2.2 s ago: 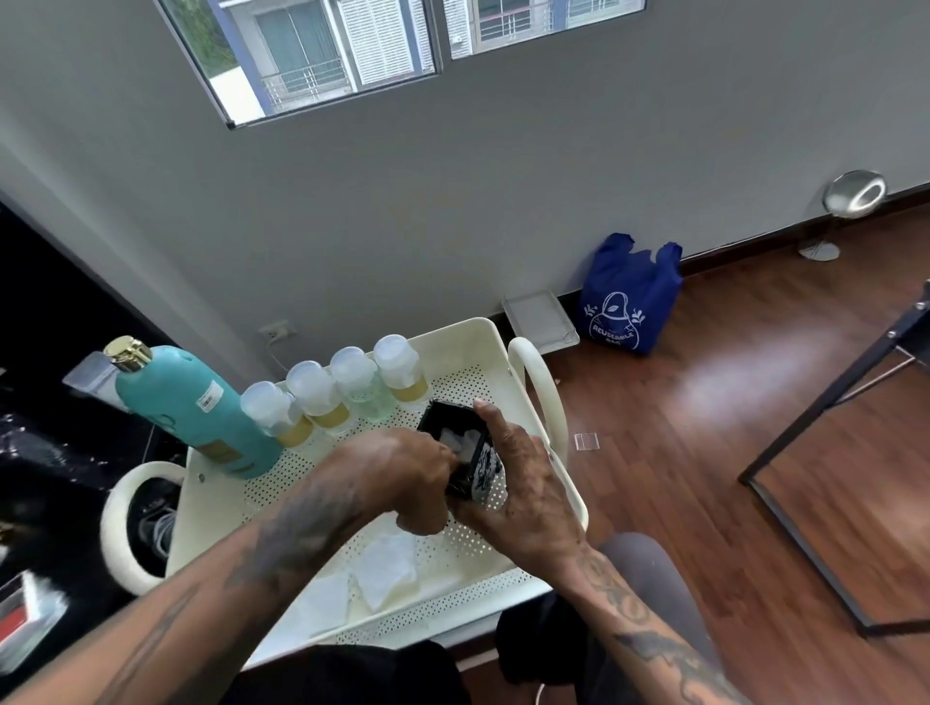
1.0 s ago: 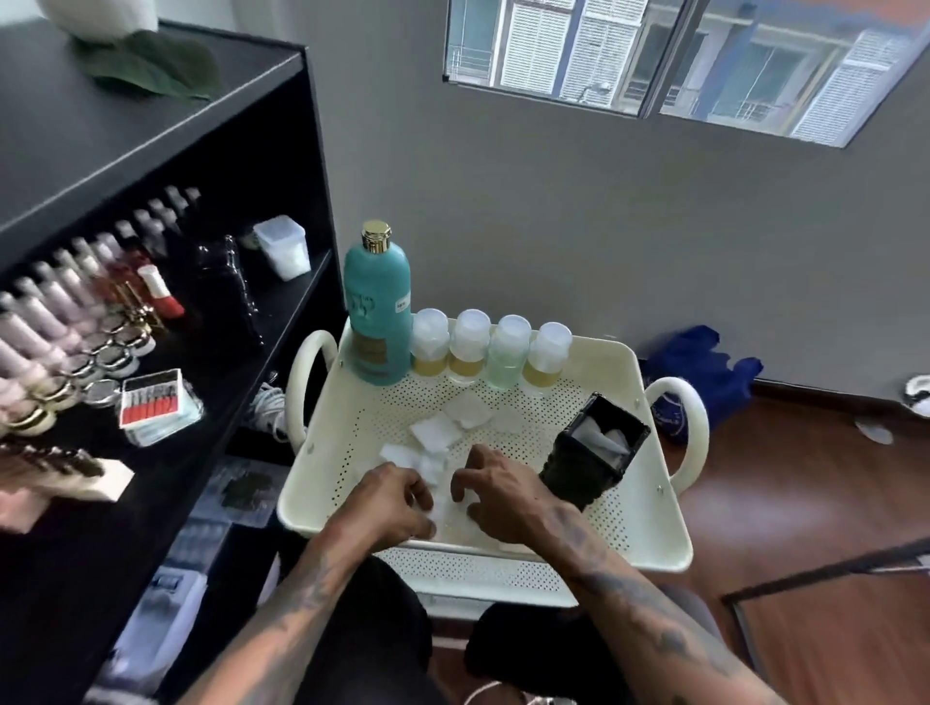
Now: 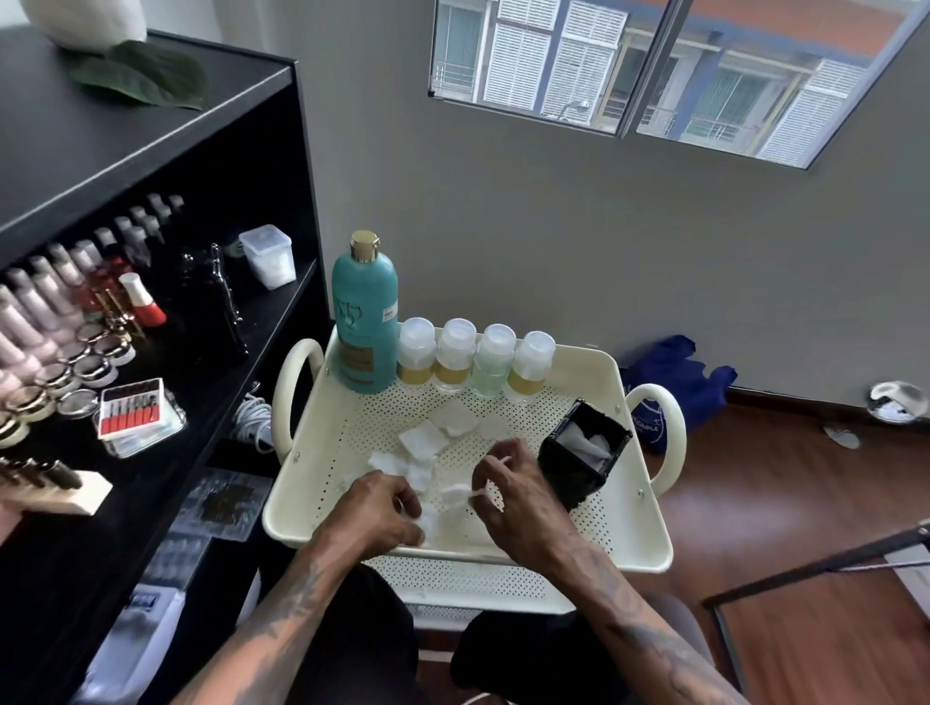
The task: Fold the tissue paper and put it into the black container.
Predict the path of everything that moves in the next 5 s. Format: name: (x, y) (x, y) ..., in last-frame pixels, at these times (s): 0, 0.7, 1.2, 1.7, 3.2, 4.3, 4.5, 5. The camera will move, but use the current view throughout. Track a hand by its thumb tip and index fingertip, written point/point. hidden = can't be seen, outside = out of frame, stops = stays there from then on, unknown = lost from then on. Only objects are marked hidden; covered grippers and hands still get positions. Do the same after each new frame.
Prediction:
white tissue square: (458, 501) (479, 518) (488, 491) (600, 395) (600, 446) hidden hidden hidden
white tissue square: hidden hidden hidden (464, 523) (476, 531) (601, 448) (593, 453) (593, 446)
left hand: (424, 538)/(417, 515) (425, 540)/(418, 518) (424, 540)/(420, 517) (422, 541)/(414, 519) (475, 512)/(480, 506) (579, 453)/(606, 453) (553, 458)/(556, 464) (429, 524)/(430, 518)
right hand: (474, 486)/(475, 480) (491, 510)/(500, 502) (508, 481)/(519, 479) (618, 382)/(636, 377) (603, 478)/(612, 409) (600, 473)/(616, 404) stops

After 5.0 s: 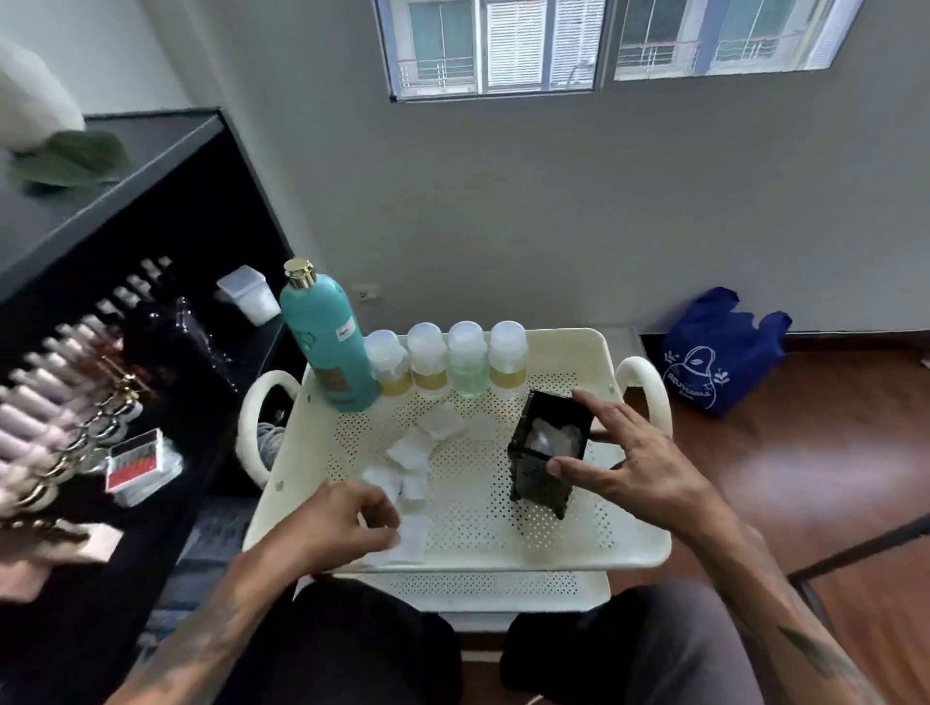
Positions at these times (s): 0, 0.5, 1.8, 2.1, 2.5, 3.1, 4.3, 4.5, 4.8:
black square container: (548, 452) (511, 461) stops
white tissue square: (411, 449) (411, 449) (471, 480) (461, 488) (465, 493) (464, 504) (558, 400) (551, 435) (550, 437)
left hand: (397, 541)/(396, 534) (418, 561)/(394, 545) stops
right hand: (553, 468)/(570, 386) (401, 497)/(397, 476) (454, 478)/(457, 500) (446, 493)/(450, 503) (452, 493)/(452, 500) (421, 515)/(444, 496) (547, 407)/(547, 397) (521, 428)/(536, 431) (505, 457)/(551, 493)

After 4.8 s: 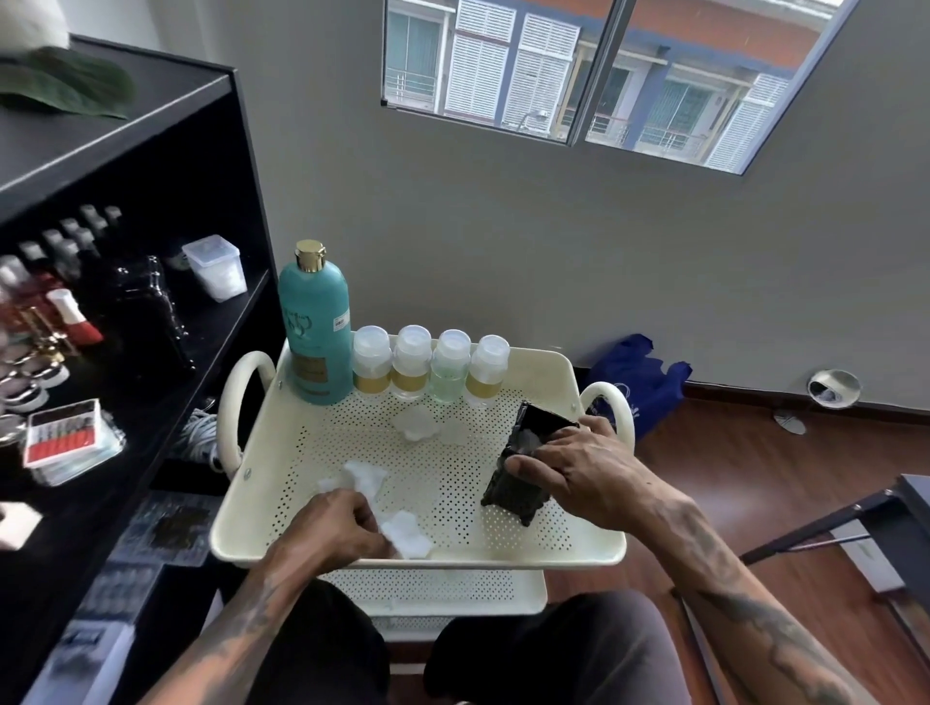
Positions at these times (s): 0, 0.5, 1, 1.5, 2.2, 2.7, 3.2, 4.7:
black square container: (525, 464) (534, 460) (542, 459) (551, 454) (530, 456) (524, 462) (524, 462) (530, 478)
white tissue square: (405, 535) (405, 529) (532, 409) (540, 448) (530, 449) (530, 449) hidden hidden
white tissue square: hidden hidden (380, 524) (380, 524) (380, 524) (380, 524) (366, 518) (538, 464)
left hand: (393, 553)/(373, 538) (408, 527)/(418, 507) (521, 394)/(536, 385) (542, 427)/(563, 421) (480, 433)/(538, 417) (365, 552)/(344, 533) (338, 498)/(334, 510) (345, 500)/(352, 500)
right hand: (512, 457)/(543, 493) (529, 500)/(567, 412) (529, 487)/(584, 416) (533, 483)/(589, 418) (531, 489)/(584, 421) (449, 537)/(442, 519) (383, 531)/(379, 517) (533, 499)/(557, 414)

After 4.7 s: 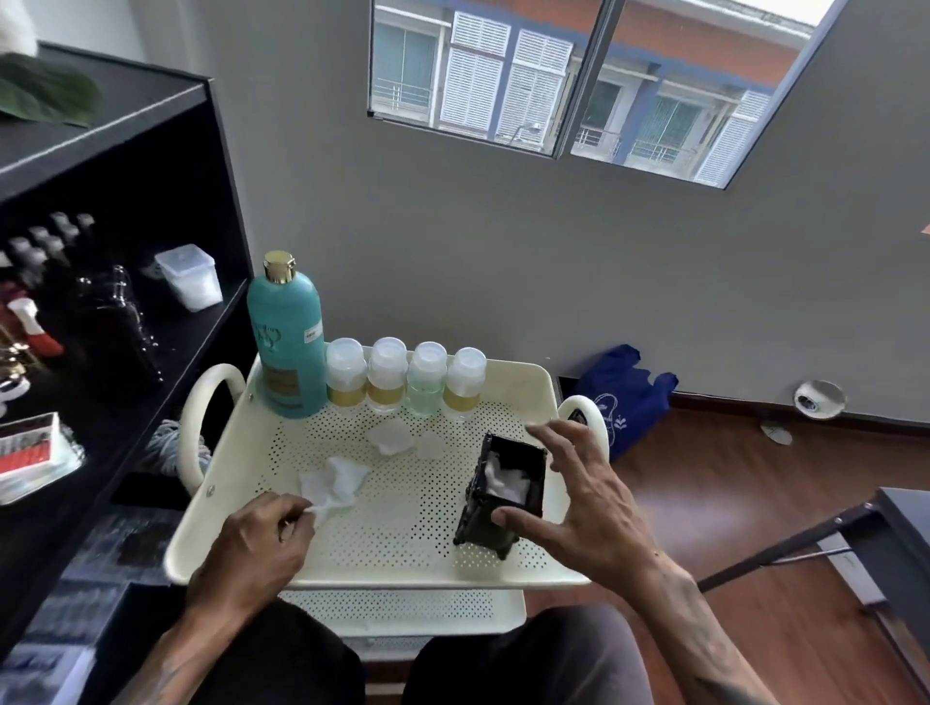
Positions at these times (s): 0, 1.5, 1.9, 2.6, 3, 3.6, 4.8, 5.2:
white tissue square: (315, 506) (514, 478) (506, 477) (497, 472) hidden hidden hidden hidden
white tissue square: (346, 477) (346, 477) (346, 477) (346, 477) (344, 486) (348, 491) (503, 473) (505, 475)
left hand: (312, 517)/(319, 517) (479, 478)/(523, 466) (460, 495)/(518, 499) (347, 516)/(345, 501) (319, 530)/(329, 522) (321, 526)/(332, 507) (341, 532)/(344, 520) (349, 511)/(354, 509)
right hand: (501, 517)/(529, 429) (495, 529)/(534, 457) (493, 534)/(535, 455) (479, 576)/(492, 549) (364, 502)/(342, 485) (370, 498)/(367, 490) (504, 513)/(487, 481) (495, 521)/(535, 431)

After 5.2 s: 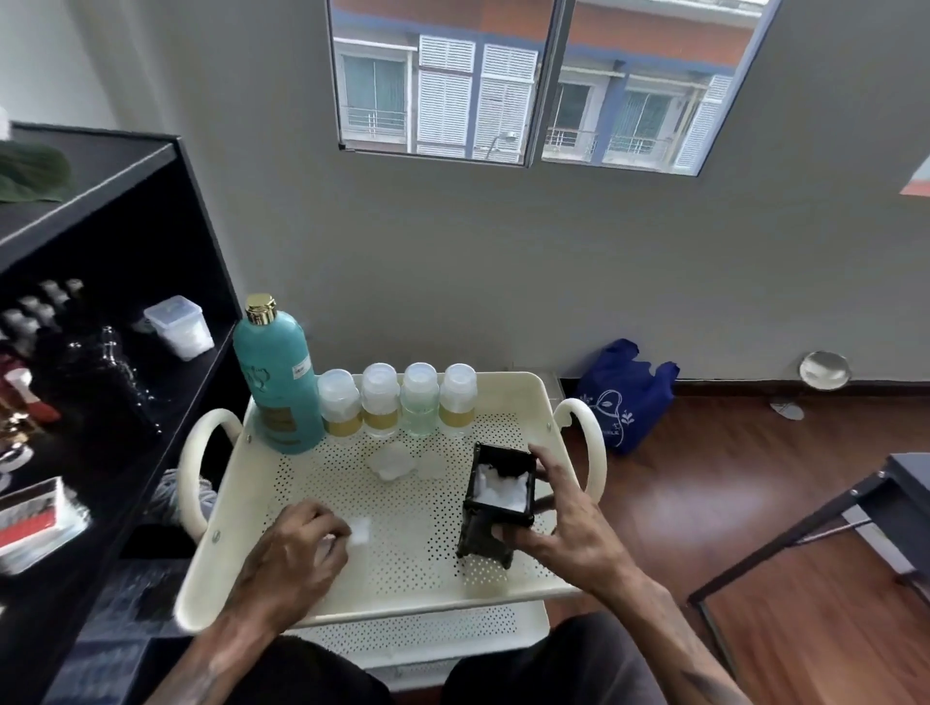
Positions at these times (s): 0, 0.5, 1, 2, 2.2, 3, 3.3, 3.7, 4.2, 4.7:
black square container: (497, 503) (493, 499) (483, 495) (527, 479) stops
white tissue square: (349, 533) (490, 461) (493, 466) (531, 461) (531, 461) (531, 461) (531, 461) hidden hidden hidden
white tissue square: (391, 461) (391, 461) (391, 461) (391, 461) (398, 466) (351, 529) (346, 527) (348, 526) (347, 522) (548, 426)
thin white tissue square: (432, 465) (432, 465) (432, 465) (432, 465) (432, 465) (476, 450) (500, 442) (536, 429) (537, 458) hidden
left hand: (352, 541)/(357, 539) (489, 458)/(489, 454) (492, 452)/(494, 428) (382, 474)/(405, 464) (393, 471)/(402, 448) (342, 522)/(347, 523) (342, 527)/(345, 529) (334, 540)/(338, 548) (342, 526)/(351, 523) (549, 429)/(550, 427)
right hand: (496, 536)/(527, 441) (493, 524)/(525, 438) (491, 521)/(526, 438) (525, 501)/(569, 415) (540, 514)/(589, 428) (421, 475)/(424, 473) (405, 501)/(408, 504) (547, 433)/(546, 430) (523, 488)/(560, 428) (513, 502)/(558, 428)

